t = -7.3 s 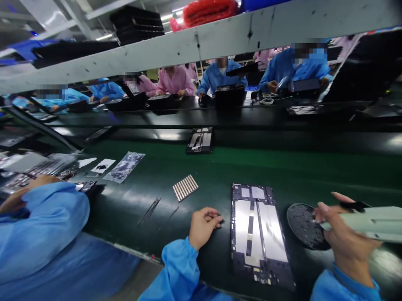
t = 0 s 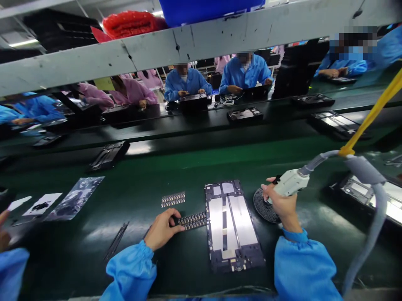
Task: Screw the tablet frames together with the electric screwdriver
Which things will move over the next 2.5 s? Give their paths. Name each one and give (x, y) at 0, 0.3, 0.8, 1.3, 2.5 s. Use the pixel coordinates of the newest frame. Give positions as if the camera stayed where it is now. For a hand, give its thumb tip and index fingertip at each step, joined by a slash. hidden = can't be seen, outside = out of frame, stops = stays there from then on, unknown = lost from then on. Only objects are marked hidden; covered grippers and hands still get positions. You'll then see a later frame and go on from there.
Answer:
white electric screwdriver: (290, 183) (285, 183) (285, 186) (260, 188) (223, 192)
left hand: (182, 227)/(179, 219) (183, 223)/(180, 217) (180, 218)/(181, 222) (218, 233)/(221, 233) (217, 231)/(220, 225)
right hand: (262, 184)/(269, 181) (259, 184)/(266, 181) (258, 186)/(264, 186) (224, 196)/(230, 185) (201, 201)/(206, 195)

